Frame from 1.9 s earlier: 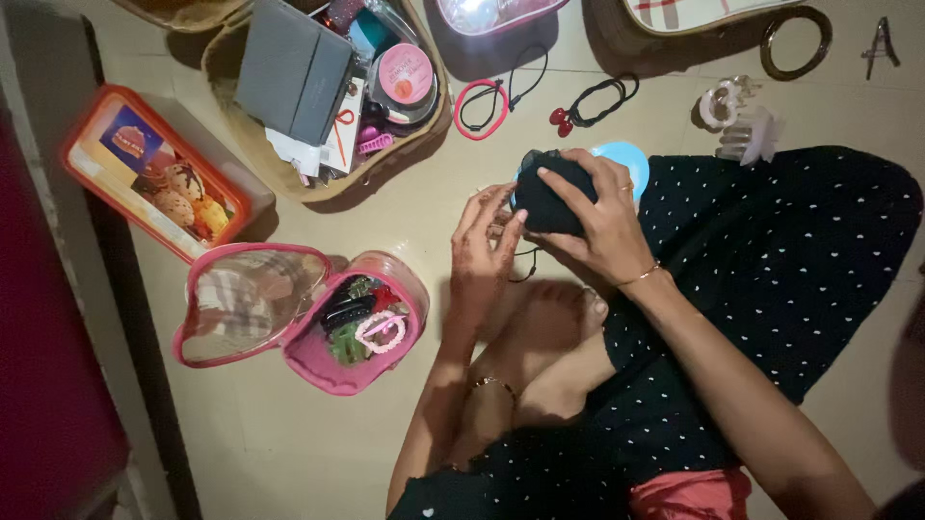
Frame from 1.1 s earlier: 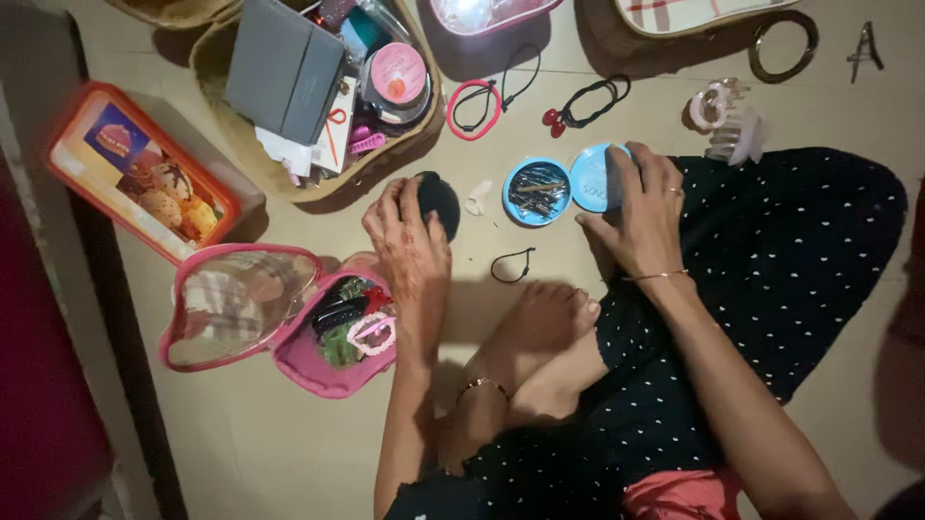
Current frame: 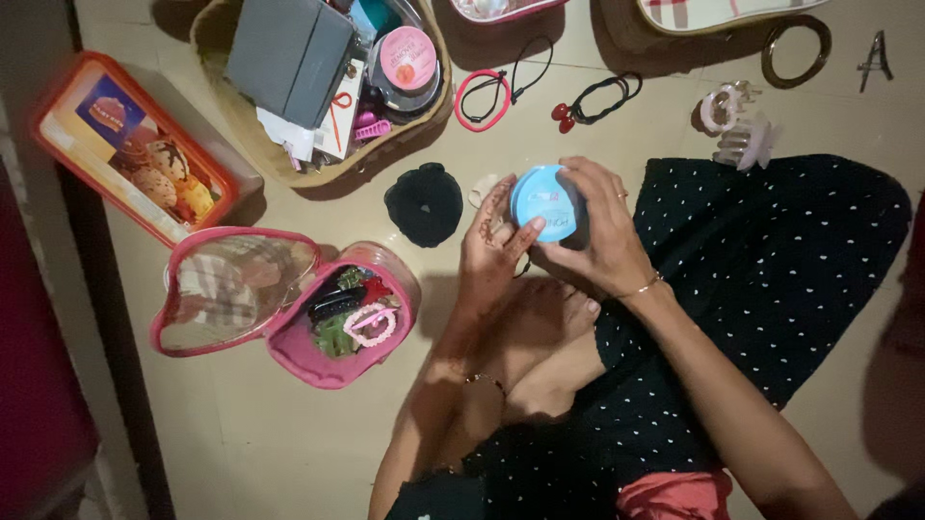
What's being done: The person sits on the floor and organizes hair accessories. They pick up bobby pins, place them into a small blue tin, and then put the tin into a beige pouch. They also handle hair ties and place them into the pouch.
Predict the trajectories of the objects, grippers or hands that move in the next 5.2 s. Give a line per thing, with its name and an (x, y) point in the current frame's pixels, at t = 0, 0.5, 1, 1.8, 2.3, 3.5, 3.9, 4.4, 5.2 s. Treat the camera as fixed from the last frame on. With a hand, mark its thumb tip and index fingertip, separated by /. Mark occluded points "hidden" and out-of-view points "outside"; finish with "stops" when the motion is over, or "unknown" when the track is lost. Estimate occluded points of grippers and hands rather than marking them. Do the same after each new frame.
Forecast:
small blue tin of bobby pins: (539, 205) (543, 213) (536, 222) (532, 226) (596, 186) (611, 171) (611, 168) (630, 151) (630, 151)
blue Pond's tin lid: (548, 204) (554, 212) (551, 220) (542, 224) (606, 183) (620, 168) (620, 165) (636, 148) (636, 148)
round beige plaid pouch: (221, 287) (221, 287) (221, 287) (221, 287) (221, 287) (227, 283) (194, 313) (300, 318) (510, 215)
left hand: (538, 224)/(514, 180) (520, 220)/(519, 186) (520, 219)/(534, 188) (526, 224)/(534, 196) (464, 261)/(457, 226) (592, 319)/(599, 303) (591, 320)/(600, 306) (417, 285)/(368, 241) (466, 162)/(398, 120)
right hand: (545, 240)/(567, 169) (536, 258)/(574, 170) (538, 270)/(570, 172) (537, 264)/(550, 187) (588, 221)/(607, 159) (608, 200)/(634, 151) (610, 198)/(640, 152) (546, 252)/(544, 228) (604, 208)/(617, 187)

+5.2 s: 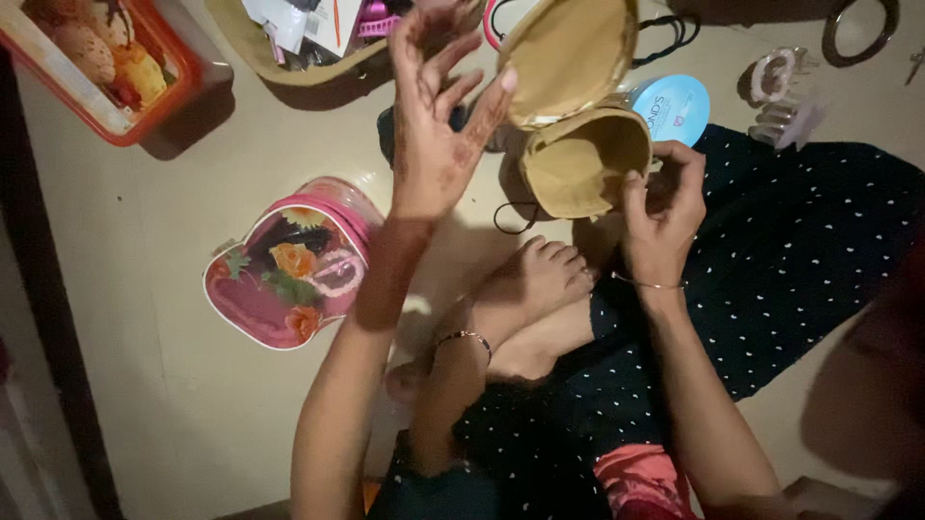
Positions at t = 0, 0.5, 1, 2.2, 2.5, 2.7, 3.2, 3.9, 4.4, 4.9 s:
round beige plaid pouch: (585, 159) (608, 154) (585, 154) (543, 141) (531, 147) (529, 151) (531, 150) (498, 152) stops
thin black hair tie: (516, 217) (516, 217) (516, 217) (516, 217) (516, 217) (516, 217) (516, 217) (516, 217) (516, 217) (530, 240)
left hand: (518, 86)/(446, 11) (493, 183)/(504, 145) (478, 275)/(480, 244) (516, 198)/(512, 130) (478, 138)/(441, 67) (480, 132)/(422, 63) (477, 154)/(425, 79) (449, 165)/(418, 133) (507, 247)/(498, 222) (519, 264)/(516, 234)
right hand: (634, 172)/(654, 152) (637, 173)/(675, 147) (618, 174)/(656, 149) (571, 192)/(577, 168) (564, 201)/(574, 179) (564, 199)/(574, 180) (548, 211)/(569, 186) (547, 214)/(569, 172) (532, 217)/(543, 199) (535, 245)/(540, 242)

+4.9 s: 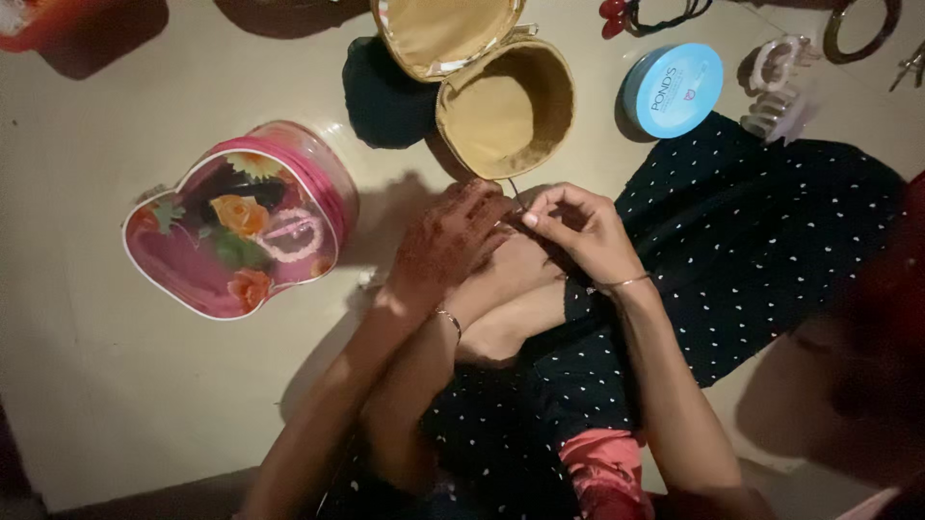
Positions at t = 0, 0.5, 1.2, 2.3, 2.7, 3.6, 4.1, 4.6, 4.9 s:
round beige plaid pouch: (504, 108) (504, 108) (504, 108) (513, 109) (515, 124) (495, 119) (497, 139) stops
thin black hair tie: (515, 214) (532, 215) (520, 217) (519, 198) (514, 211) (490, 228) (535, 184) (539, 185) (527, 160)
left hand: (508, 240)/(509, 207) (506, 249)/(512, 219) (492, 232)/(495, 209) (460, 133)/(438, 53) (452, 95)/(395, 11) (413, 39)/outside (507, 193)/(493, 132) (518, 200)/(465, 78) (511, 193)/(447, 77)
right hand: (528, 222)/(532, 218) (556, 223)/(564, 216) (551, 226)/(556, 210) (544, 209)/(547, 198) (535, 225)/(538, 209) (524, 234)/(517, 228) (559, 190)/(558, 182) (565, 185)/(566, 176) (571, 188)/(584, 151)

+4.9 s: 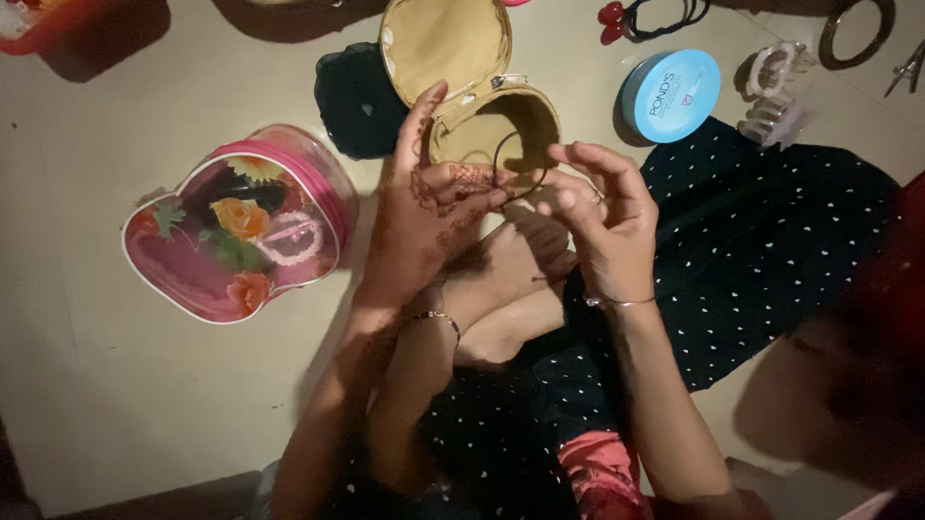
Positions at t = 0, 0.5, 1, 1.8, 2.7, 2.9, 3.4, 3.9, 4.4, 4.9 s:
thin black hair tie: (519, 165) (511, 160) (513, 171) (512, 184) (498, 166) (491, 163) (473, 156) (442, 137) (448, 134) (453, 132)
black hair tie with red beads: (652, 16) (652, 16) (652, 16) (652, 16) (652, 16) (652, 16) (616, 33) (502, 174) (477, 174) (491, 165)
left hand: (504, 196)/(440, 84) (513, 198)/(451, 90) (495, 182)/(419, 81) (482, 181)/(406, 73) (478, 171)/(457, 92) (483, 171)/(486, 105) (477, 176)/(469, 116) (520, 184)/(521, 141) (459, 137)/(462, 124) (475, 153)/(466, 133)
right hand: (563, 192)/(575, 155) (539, 204)/(550, 182) (535, 213)/(561, 202) (544, 205)/(557, 176) (558, 195)/(571, 168) (605, 171)/(611, 157) (635, 45)/(648, 26) (538, 184)/(542, 163) (549, 196)/(551, 176) (573, 173)/(580, 158)

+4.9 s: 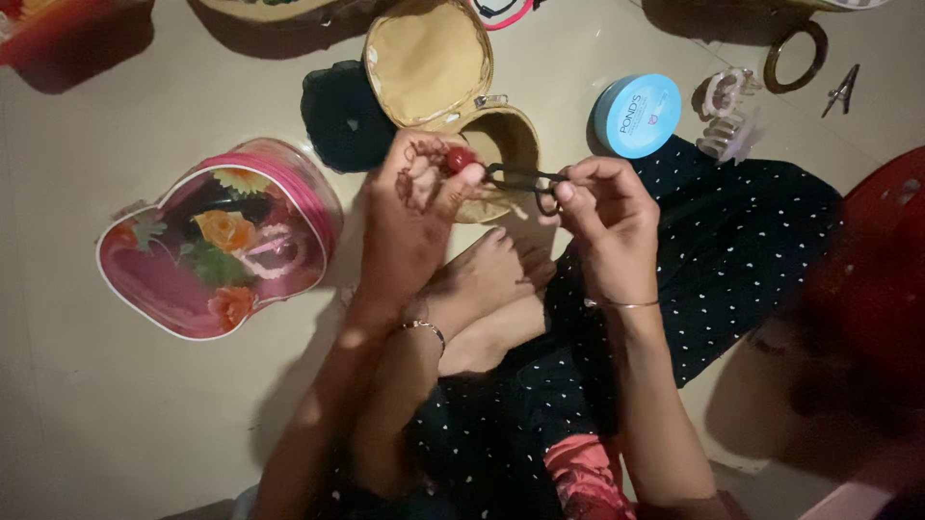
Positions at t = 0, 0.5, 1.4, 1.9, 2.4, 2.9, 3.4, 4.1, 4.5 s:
black fabric hair bun: (345, 117) (345, 117) (345, 117) (345, 117) (345, 117) (418, 83) (553, 139) (515, 127) (515, 127)
small blue tin of bobby pins: (632, 116) (632, 116) (632, 116) (632, 116) (632, 116) (632, 116) (632, 116) (668, 112) (554, 170)
blue Pond's tin lid: (643, 114) (643, 114) (643, 114) (643, 114) (643, 114) (643, 114) (643, 114) (680, 111) (555, 167)
black hair tie with red beads: (506, 176) (492, 180) (481, 222) (336, 185) (214, 167) (318, 193) (411, 184) (511, 183) (486, 184)
left hand: (474, 167)/(464, 148) (462, 198)/(468, 170) (512, 243)/(509, 165) (382, 162)/(375, 168) (219, 141)/(236, 116) (323, 152)/(344, 176) (450, 163)/(425, 152) (501, 184)/(500, 166) (496, 163)/(480, 144)
right hand: (565, 187)/(571, 173) (527, 180)/(530, 158) (504, 221)/(488, 192) (595, 149)/(607, 117) (495, 237)/(485, 182) (382, 134)/(378, 86) (552, 205)/(580, 89) (628, 146)/(708, 62) (537, 216)/(590, 140)

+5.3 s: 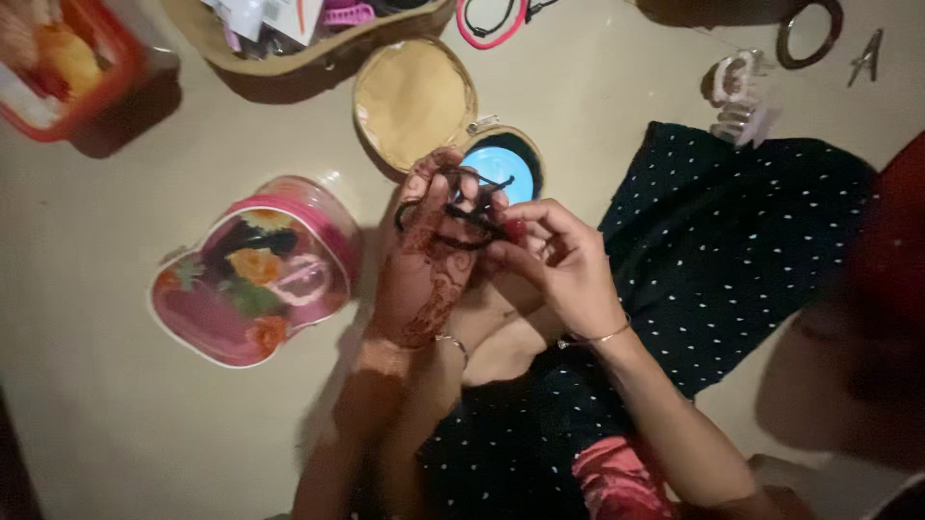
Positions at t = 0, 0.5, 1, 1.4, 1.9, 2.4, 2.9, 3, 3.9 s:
thin black hair tie: (484, 182) (339, 211) hidden hidden hidden (422, 240) (421, 224) (422, 221) (460, 231)
black hair tie with red beads: (465, 224) (509, 196) (483, 193) (476, 190) (482, 203) (475, 204) (467, 199) (468, 199) (538, 224)
left hand: (438, 180)/(456, 153) (371, 188)/(381, 189) (457, 221)/(449, 196) (459, 213)/(440, 183) (462, 212)/(465, 189) (477, 226)/(472, 208) (463, 207)/(473, 187) (459, 208)/(468, 192) (503, 228)/(510, 209)
right hand: (497, 250)/(501, 212) (530, 219)/(529, 200) (492, 202)/(495, 173) (492, 193)/(496, 164) (501, 211)/(496, 172) (502, 221)/(530, 165) (499, 229)/(519, 196) (502, 233)/(504, 203) (626, 254)/(625, 276)

